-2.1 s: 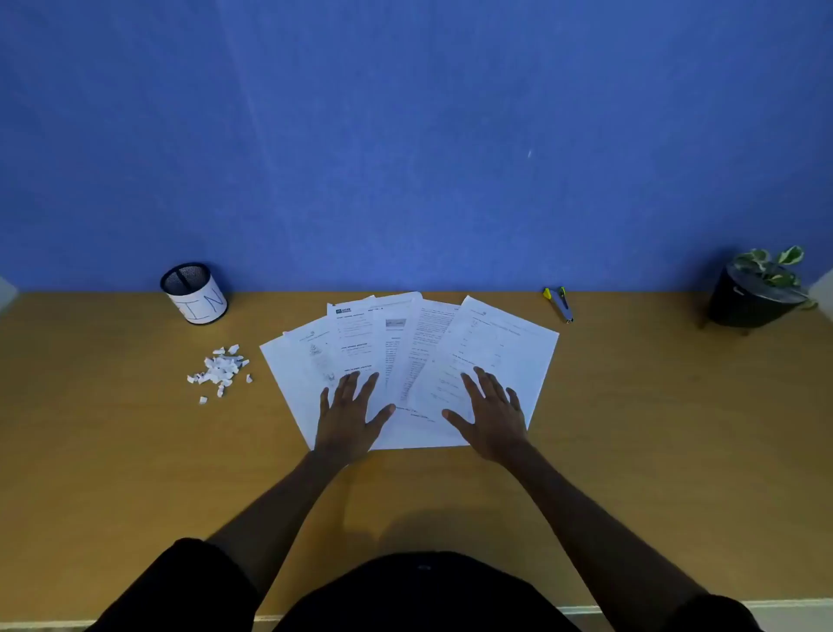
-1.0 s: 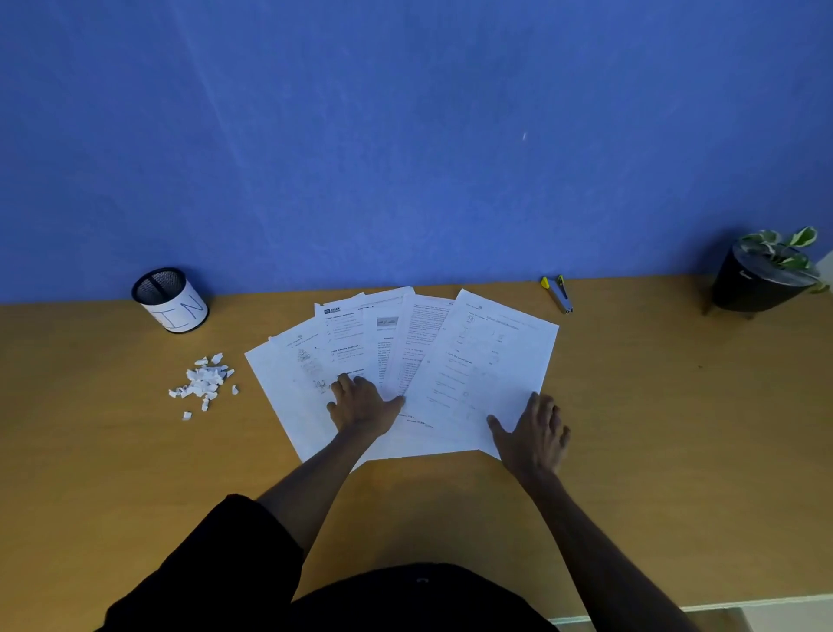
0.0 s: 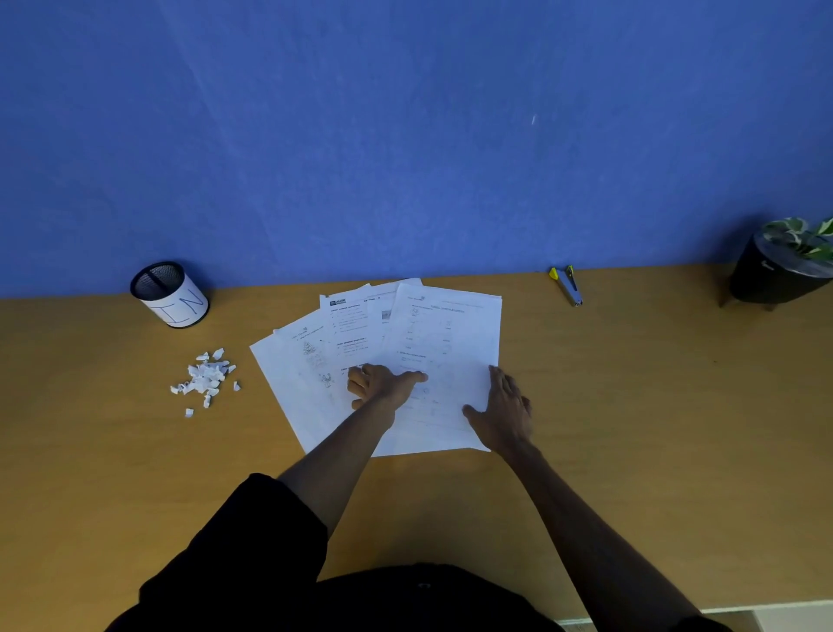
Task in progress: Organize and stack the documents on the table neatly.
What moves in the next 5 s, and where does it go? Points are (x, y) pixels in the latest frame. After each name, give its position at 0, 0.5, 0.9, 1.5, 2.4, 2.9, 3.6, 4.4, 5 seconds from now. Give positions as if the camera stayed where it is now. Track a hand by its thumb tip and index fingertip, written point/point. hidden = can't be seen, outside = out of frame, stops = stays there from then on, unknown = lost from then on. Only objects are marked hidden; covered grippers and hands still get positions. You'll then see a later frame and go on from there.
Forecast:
stack of printed worksheets: (440, 369) (438, 367) (434, 368) (425, 368) (424, 331) (433, 344) (435, 343) (466, 354) (474, 352)
printed sheets with dark logo: (346, 349) (346, 349) (346, 349) (346, 349) (346, 349) (346, 349) (346, 349) (346, 349) (368, 365)
left hand: (428, 372)/(363, 363) (422, 390)/(366, 364) (420, 409)/(364, 367) (423, 413)/(372, 366) (387, 361)/(383, 340) (394, 361)/(385, 332) (394, 354)/(388, 334) (366, 390)/(313, 398) (372, 400)/(304, 401)
right hand: (464, 405)/(493, 367) (467, 390)/(508, 384) (456, 404)/(500, 378) (461, 377)/(470, 373) (475, 365)/(472, 340) (470, 371)/(483, 345) (482, 376)/(481, 366) (515, 364)/(514, 353) (524, 362)/(523, 350)

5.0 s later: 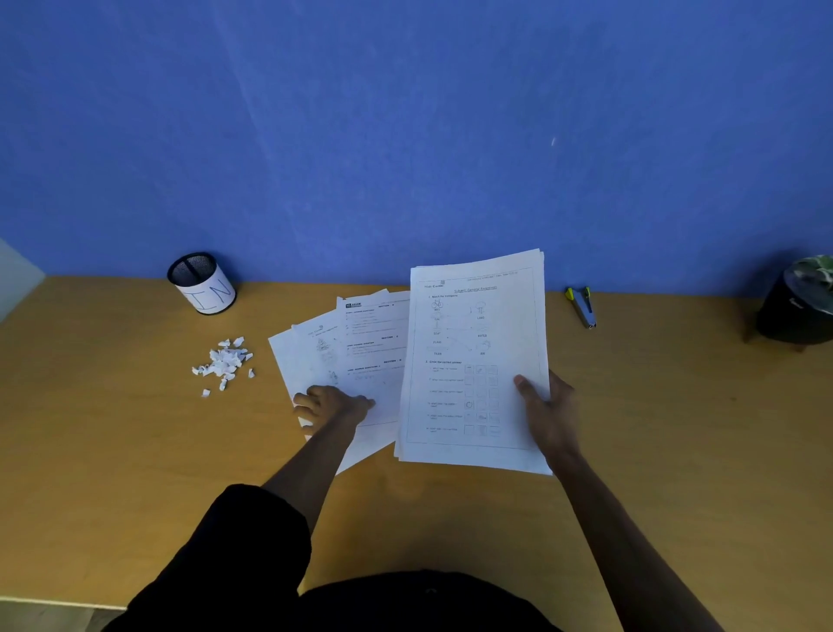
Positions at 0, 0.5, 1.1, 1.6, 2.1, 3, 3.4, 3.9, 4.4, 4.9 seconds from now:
stack of printed worksheets: (475, 362) (473, 364) (478, 361) (472, 362) (467, 344) (449, 330) (444, 356) (455, 354) (461, 358) (462, 353)
left hand: (374, 400)/(310, 394) (381, 393)/(313, 392) (378, 398)/(326, 391) (355, 396)/(349, 390) (393, 384)/(396, 360) (398, 346)/(399, 318) (406, 347)/(395, 321) (423, 324)/(411, 301) (428, 345)/(419, 318) (431, 362)/(421, 339)
right hand: (524, 377)/(525, 366) (523, 379)/(522, 368) (526, 376)/(526, 364) (519, 375)/(520, 363) (513, 358)/(513, 346) (498, 350)/(499, 335) (477, 356)/(490, 338) (497, 325)/(511, 309) (500, 348)/(507, 334) (491, 373)/(498, 362)

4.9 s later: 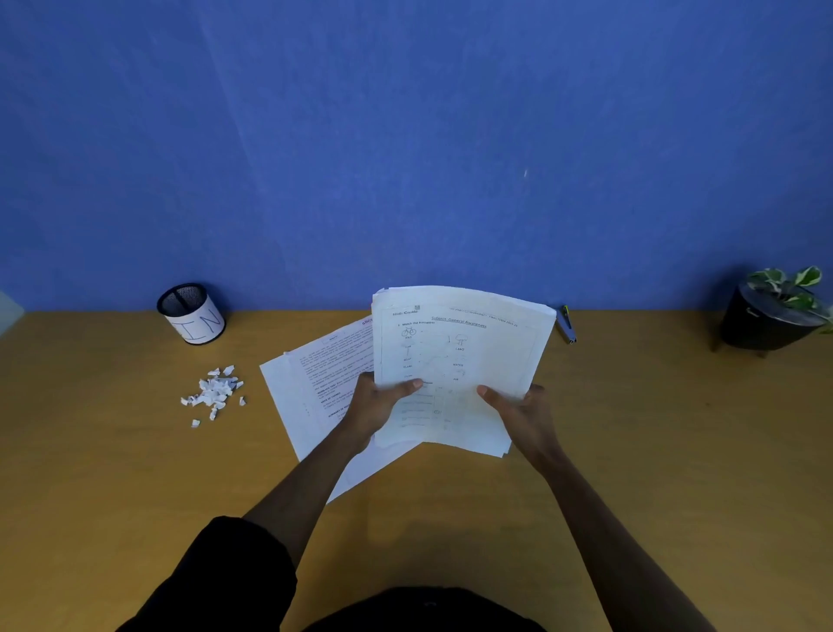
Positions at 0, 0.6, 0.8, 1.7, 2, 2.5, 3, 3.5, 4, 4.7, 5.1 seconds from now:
stack of printed worksheets: (453, 370) (442, 361) (452, 360) (473, 362) (468, 364) (468, 368) (439, 389) (423, 368) (429, 365) (418, 363) (422, 371)
sheets with dense text: (340, 394) (340, 394) (340, 394) (346, 400) (344, 404) (344, 414) (337, 400) (325, 372) (317, 388) hidden hidden
left hand: (424, 380)/(413, 358) (391, 359)/(387, 354) (342, 390)/(339, 406) (361, 434)/(299, 444) (361, 440)/(308, 450) (353, 455)/(327, 448) (358, 434)/(350, 407) (365, 416)/(370, 382) (336, 391)/(351, 362) (373, 375)/(366, 350) (384, 361)/(379, 341)
right hand: (482, 387)/(488, 377) (494, 379)/(486, 368) (502, 380)/(496, 368) (521, 382)/(517, 369) (517, 384)/(513, 371) (516, 387)/(513, 374) (486, 400)/(483, 383) (478, 392)/(462, 377) (477, 387)/(475, 366) (460, 384)/(466, 368) (451, 366)/(465, 348)

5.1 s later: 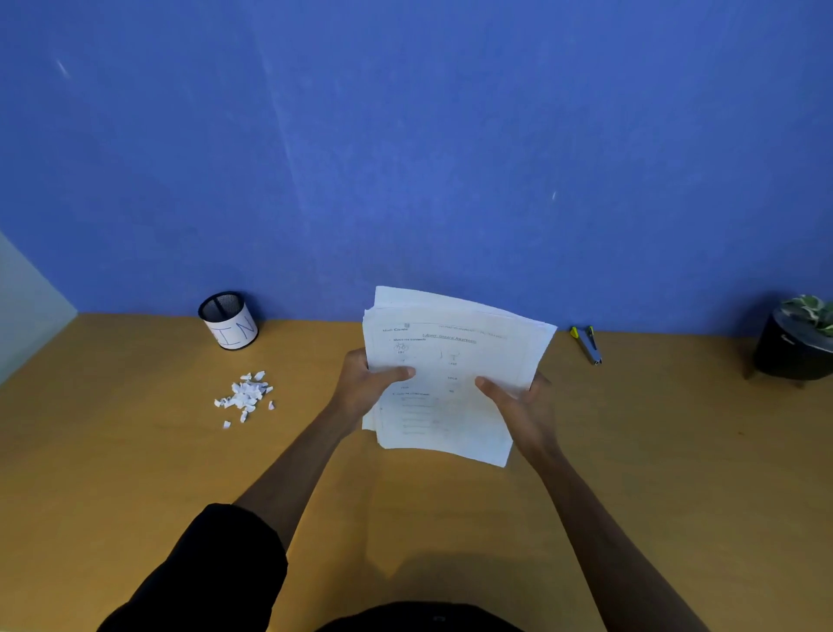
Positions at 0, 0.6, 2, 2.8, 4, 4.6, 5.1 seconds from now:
stack of printed worksheets: (450, 381) (454, 379) (422, 319) (432, 359) (437, 377) (444, 363) (445, 326)
left hand: (412, 370)/(408, 350) (419, 360)/(415, 344) (393, 327)/(387, 316) (368, 352)/(371, 340) (378, 388)/(373, 380) (386, 336)/(386, 332) (376, 302)/(372, 287)
right hand: (479, 377)/(493, 360) (485, 364)/(496, 349) (474, 372)/(480, 356) (502, 370)/(498, 366) (490, 396)/(494, 385) (489, 332)/(484, 324) (515, 311)/(507, 303)

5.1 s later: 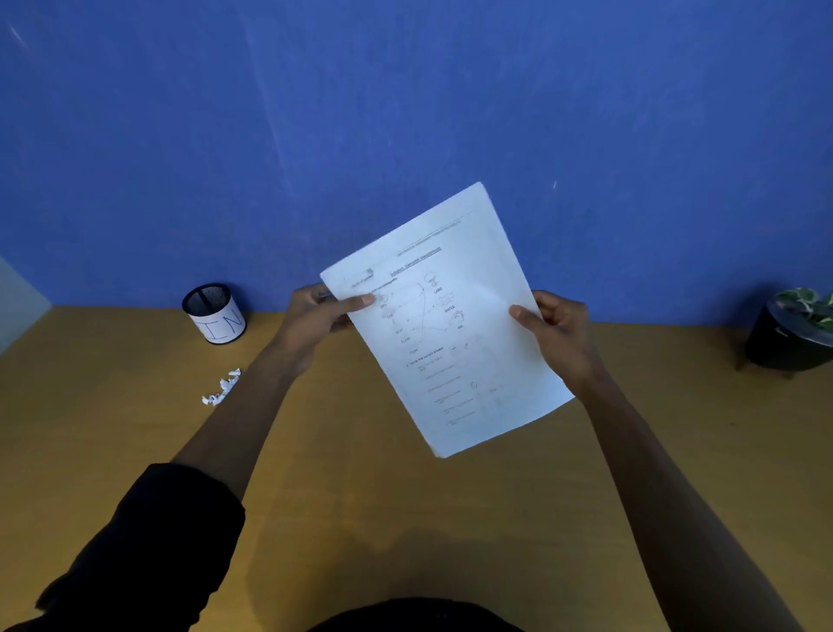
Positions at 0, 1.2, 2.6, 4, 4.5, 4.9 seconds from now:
stack of printed worksheets: (444, 323) (444, 352) (440, 338) (420, 365) (425, 364) (432, 362)
left hand: (372, 299)/(367, 282) (405, 353)/(409, 342) (362, 263)/(388, 264) (331, 236)/(343, 225) (335, 236)/(352, 230) (348, 266)/(367, 266)
right hand: (516, 308)/(508, 299) (480, 370)/(476, 370) (491, 337)/(484, 324) (474, 353)/(465, 344) (480, 354)/(471, 343) (487, 356)/(478, 345)

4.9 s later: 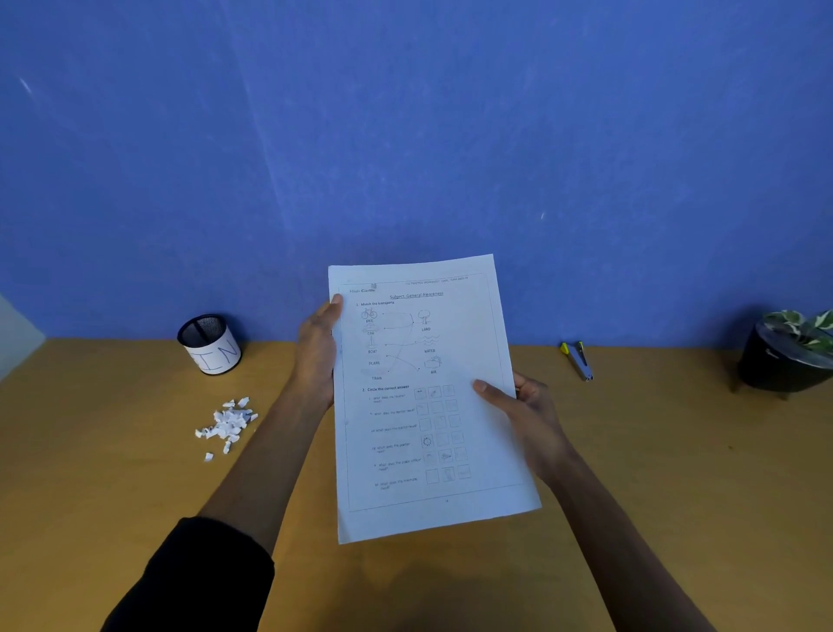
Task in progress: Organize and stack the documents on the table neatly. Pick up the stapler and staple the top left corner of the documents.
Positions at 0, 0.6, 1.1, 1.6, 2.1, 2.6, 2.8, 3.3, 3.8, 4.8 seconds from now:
stack of printed worksheets: (427, 394) (439, 389) (436, 393) (444, 375) (445, 368) (445, 364) (442, 365) (442, 363) (447, 366) (455, 377)
small yellow-tipped metal stapler: (578, 361) (578, 361) (578, 361) (578, 361) (574, 347) (573, 348) (573, 350) (571, 341) (586, 316) (591, 305)
left hand: (343, 300)/(362, 298) (375, 332)/(389, 329) (378, 338)/(393, 335) (391, 326)/(403, 323) (398, 326)/(411, 322) (401, 325)/(415, 322) (399, 326)/(414, 321) (399, 324)/(414, 321) (402, 322)/(418, 319) (403, 323)/(419, 314)
right hand: (481, 386)/(472, 375) (492, 382)/(487, 373) (538, 359)/(541, 353) (541, 356)/(558, 347) (567, 349)/(584, 344) (569, 350)/(582, 353) (572, 355)/(582, 362) (568, 341)/(566, 339) (589, 314)/(568, 305) (609, 279)/(557, 285)

